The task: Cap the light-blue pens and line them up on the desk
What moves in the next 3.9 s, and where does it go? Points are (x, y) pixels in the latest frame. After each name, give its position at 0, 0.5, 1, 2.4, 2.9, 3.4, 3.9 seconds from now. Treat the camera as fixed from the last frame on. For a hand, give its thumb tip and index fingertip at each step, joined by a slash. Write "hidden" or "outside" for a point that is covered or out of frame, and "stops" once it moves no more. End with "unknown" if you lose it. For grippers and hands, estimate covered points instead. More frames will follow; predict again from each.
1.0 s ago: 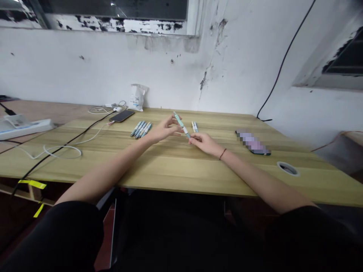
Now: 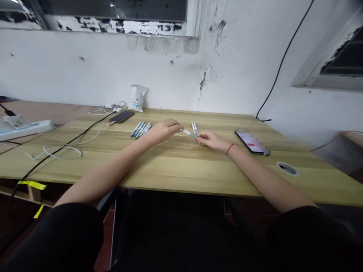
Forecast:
pale green-blue pen with white label: (185, 131) (185, 129) (185, 132) (186, 135) (183, 136) (183, 145) (184, 148)
left hand: (179, 131)/(183, 129) (179, 129)/(181, 128) (180, 131)/(182, 129) (180, 135)/(181, 134) (183, 138)/(184, 134) (186, 143)/(194, 134) (191, 146)/(194, 140)
right hand: (196, 139)/(196, 143) (199, 134)/(195, 134) (198, 139)/(198, 144) (200, 139)/(197, 142) (196, 138)/(195, 140) (196, 135)/(193, 134) (196, 136)/(195, 134)

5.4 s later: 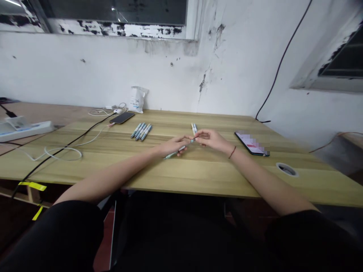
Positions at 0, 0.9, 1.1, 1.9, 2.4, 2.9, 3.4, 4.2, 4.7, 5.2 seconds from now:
left hand: (192, 141)/(194, 140) (190, 142)/(193, 140) (189, 142)/(193, 139) (190, 144)/(194, 141) (189, 143)/(192, 141) (189, 143)/(190, 143) (190, 149)/(193, 142) (190, 141)/(190, 147) stops

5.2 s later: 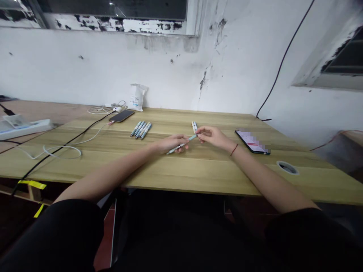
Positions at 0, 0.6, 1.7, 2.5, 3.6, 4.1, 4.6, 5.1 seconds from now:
pale green-blue pen with white label: (181, 145) (182, 146) (182, 145) (182, 145) (184, 141) (203, 122) (205, 128) (201, 128)
left hand: (190, 141)/(188, 144) (191, 140)/(189, 148) (190, 140)/(190, 147) (191, 140)/(188, 148) (189, 143)/(192, 142) (171, 125)/(172, 117) (153, 127)/(152, 125) (153, 128)/(151, 125)
right hand: (198, 137)/(196, 135) (198, 133)/(200, 142) (198, 138)/(196, 135) (198, 139)/(196, 137) (200, 137)/(197, 141) (214, 127)/(212, 129) (208, 134)/(210, 135) (204, 135)/(206, 138)

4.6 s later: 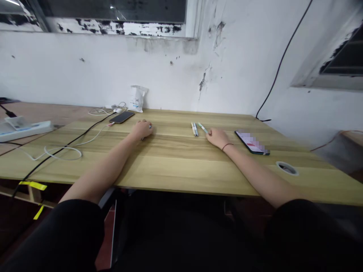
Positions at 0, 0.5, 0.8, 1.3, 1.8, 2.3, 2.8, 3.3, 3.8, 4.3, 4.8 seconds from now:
light-blue pen with white label: hidden hidden hidden hidden (169, 124) (183, 128) (188, 133) (185, 143) (183, 143) (182, 145) (182, 146)
left hand: (153, 128)/(152, 126) (153, 129)/(151, 126) (152, 128)/(150, 127) (154, 127)/(150, 128) (169, 116)/(169, 121) (177, 125)/(175, 120) (180, 134)/(182, 132) (186, 145)/(188, 139) (189, 141)/(190, 144) (193, 142)/(191, 145) (192, 141)/(192, 145)
right hand: (208, 134)/(209, 136) (204, 136)/(206, 139) (202, 135)/(204, 138) (202, 135)/(202, 137) (193, 136)/(192, 138) (195, 138)/(193, 141) (203, 136)/(200, 140) (200, 139)/(198, 144) (197, 138)/(198, 142) (194, 140)/(197, 145) (194, 141)/(196, 146)

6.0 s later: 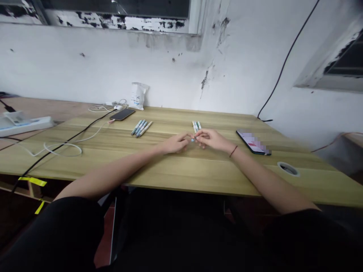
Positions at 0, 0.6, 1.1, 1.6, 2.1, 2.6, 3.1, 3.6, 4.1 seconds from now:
left hand: (193, 141)/(194, 139) (190, 143)/(193, 139) (191, 141)/(192, 139) (187, 145)/(190, 141) (187, 141)/(187, 141) (186, 138)/(186, 141) (186, 138)/(189, 139) (188, 141)/(191, 136) (188, 137)/(189, 139)

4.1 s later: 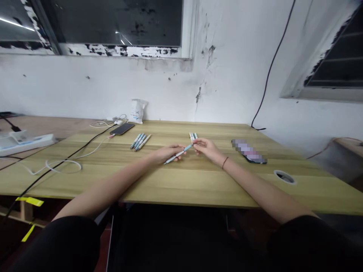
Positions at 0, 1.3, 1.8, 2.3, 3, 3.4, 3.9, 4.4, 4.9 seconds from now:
left hand: (186, 149)/(187, 151) (186, 151)/(188, 152) (188, 150)/(185, 155) (187, 151)/(185, 157) (187, 152)/(186, 156) (187, 152)/(186, 156) (187, 152)/(186, 156) (189, 153)/(187, 156) (184, 152)/(181, 156)
right hand: (193, 146)/(193, 144) (192, 146)/(193, 150) (191, 149)/(191, 148) (191, 148)/(191, 152) (191, 149)/(191, 149) (190, 149)/(190, 150) (191, 149)/(190, 151) (192, 148)/(194, 154) (195, 145)/(193, 144)

